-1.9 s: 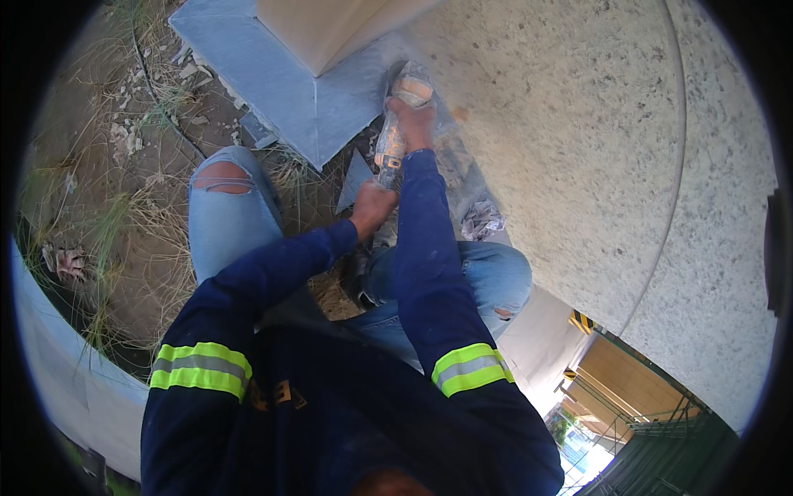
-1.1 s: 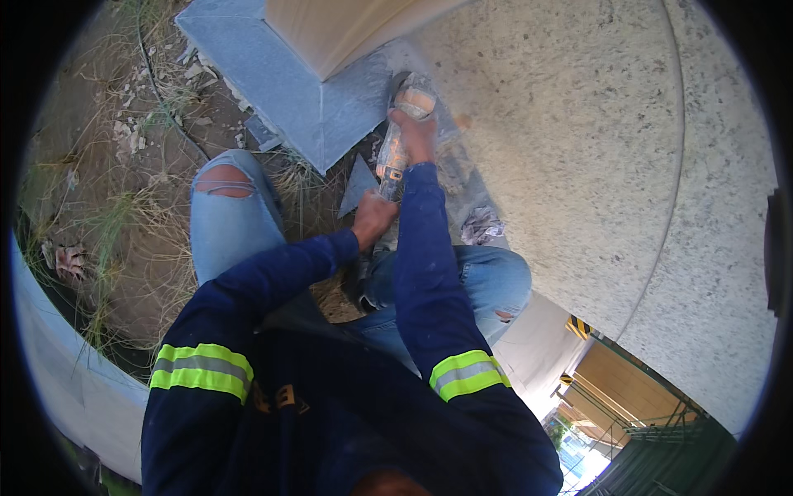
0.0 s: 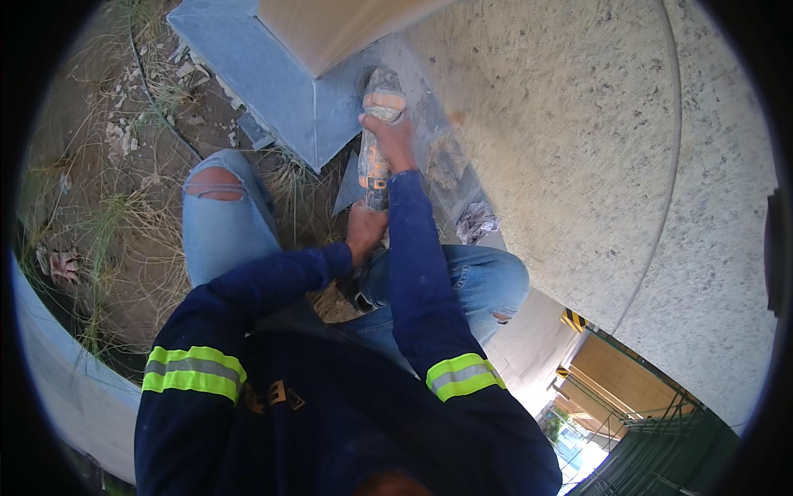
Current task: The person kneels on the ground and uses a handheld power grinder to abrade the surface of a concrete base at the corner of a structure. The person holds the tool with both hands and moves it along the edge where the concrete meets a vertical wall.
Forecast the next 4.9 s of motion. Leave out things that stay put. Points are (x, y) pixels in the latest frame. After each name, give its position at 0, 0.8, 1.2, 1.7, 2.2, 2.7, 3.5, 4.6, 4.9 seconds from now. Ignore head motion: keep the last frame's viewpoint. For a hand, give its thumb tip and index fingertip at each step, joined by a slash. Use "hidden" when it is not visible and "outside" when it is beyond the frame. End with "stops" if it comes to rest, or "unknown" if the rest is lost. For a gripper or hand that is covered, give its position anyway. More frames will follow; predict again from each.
dusty orange angle grinder: (375, 149) (385, 143) (386, 136) (382, 139) (387, 137) (388, 133) (389, 136) (396, 138) (387, 154)
right hand: (364, 118)/(386, 103) (375, 110)/(394, 101) (375, 103)/(395, 95) (375, 104)/(393, 93) (377, 103)/(394, 94) (381, 98)/(396, 90) (381, 102)/(398, 94) (388, 106)/(405, 100) (380, 121)/(398, 112)

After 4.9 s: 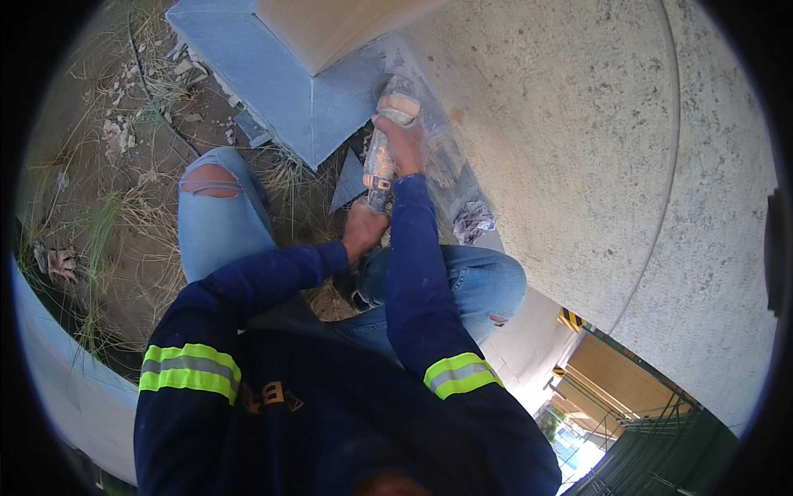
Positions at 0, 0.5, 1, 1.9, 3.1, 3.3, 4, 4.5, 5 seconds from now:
dusty orange angle grinder: (383, 151) (366, 155) (353, 177) (370, 161) (359, 186) (363, 175) (345, 179) (344, 172) (372, 153)
left hand: (383, 217)/(382, 216) (387, 216)/(385, 210) (289, 171)/(290, 153) (236, 52)/(217, 93) (228, 53)/(205, 91) (228, 53)/(205, 92) (223, 56)/(203, 95) (222, 57)/(205, 95) (225, 57)/(213, 94)
right hand: (375, 118)/(394, 109) (357, 122)/(379, 113) (348, 144)/(376, 133) (362, 129)/(385, 118) (345, 163)/(370, 144) (347, 150)/(373, 133) (331, 167)/(358, 146) (329, 159)/(356, 140) (357, 122)/(380, 108)

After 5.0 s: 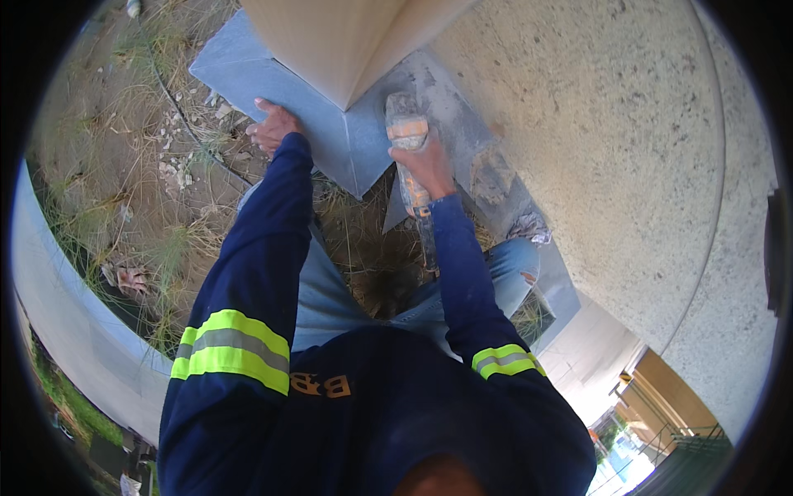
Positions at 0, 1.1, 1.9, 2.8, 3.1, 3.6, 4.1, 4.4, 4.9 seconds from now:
dusty orange angle grinder: (413, 176) (427, 152) (433, 146) (436, 152) (437, 147) (435, 151) (437, 152) (439, 150) (432, 151)
right hand: (393, 148)/(417, 129) (404, 120)/(425, 104) (410, 112)/(427, 96) (415, 114)/(428, 99) (417, 107)/(432, 93) (416, 114)/(432, 99) (416, 118)/(433, 102) (419, 110)/(436, 95) (412, 113)/(425, 101)

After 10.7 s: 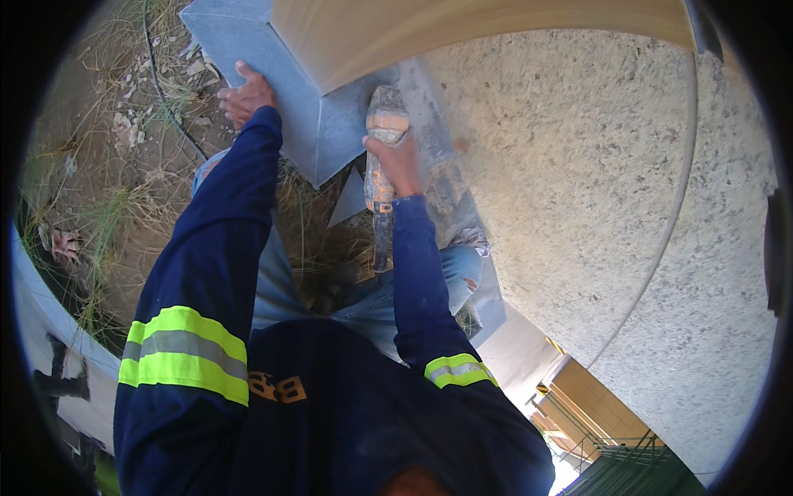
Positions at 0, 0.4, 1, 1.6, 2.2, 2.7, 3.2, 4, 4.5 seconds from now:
dusty orange angle grinder: (380, 175) (393, 183) (396, 164) (403, 165) (398, 164) (397, 155) (403, 151) (391, 181) (398, 177)
right hand: (368, 139)/(391, 128) (386, 145)/(410, 135) (386, 125)/(408, 116) (395, 126)/(416, 121) (386, 127)/(411, 117) (389, 116)/(408, 108) (395, 114)/(415, 102) (381, 145)/(408, 134) (389, 137)/(414, 127)

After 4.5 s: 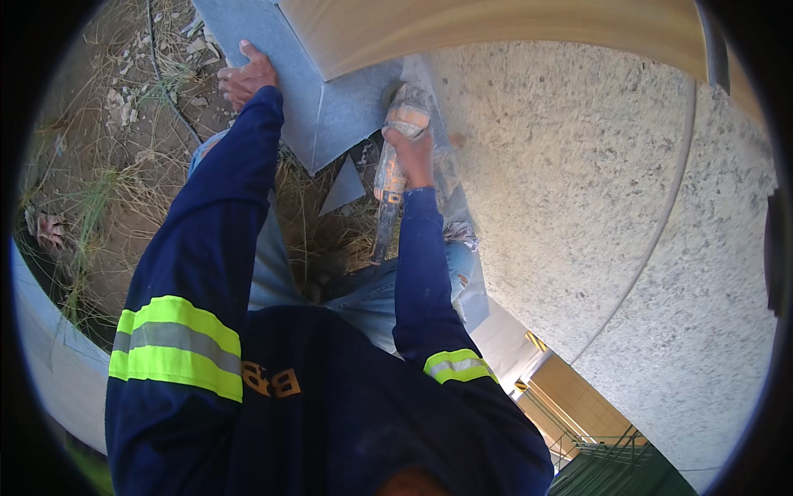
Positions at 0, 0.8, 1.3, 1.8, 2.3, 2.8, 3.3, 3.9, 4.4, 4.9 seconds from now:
dusty orange angle grinder: (393, 167) (385, 163) (381, 140) (385, 145) (383, 138) (381, 142) (388, 142) (387, 156) (384, 157) (375, 166)
left hand: (245, 43)/(222, 77) (240, 43)/(217, 79) (228, 38)/(201, 73) (251, 47)/(238, 76) (249, 41)/(226, 75) stops
right hand: (387, 127)/(412, 119) (377, 123)/(402, 115) (368, 112)/(387, 86) (378, 116)/(402, 99) (379, 105)/(399, 97) (380, 109)/(402, 104) (386, 107)/(406, 104) (387, 117)/(407, 112) (383, 117)/(406, 110) (371, 127)/(395, 118)

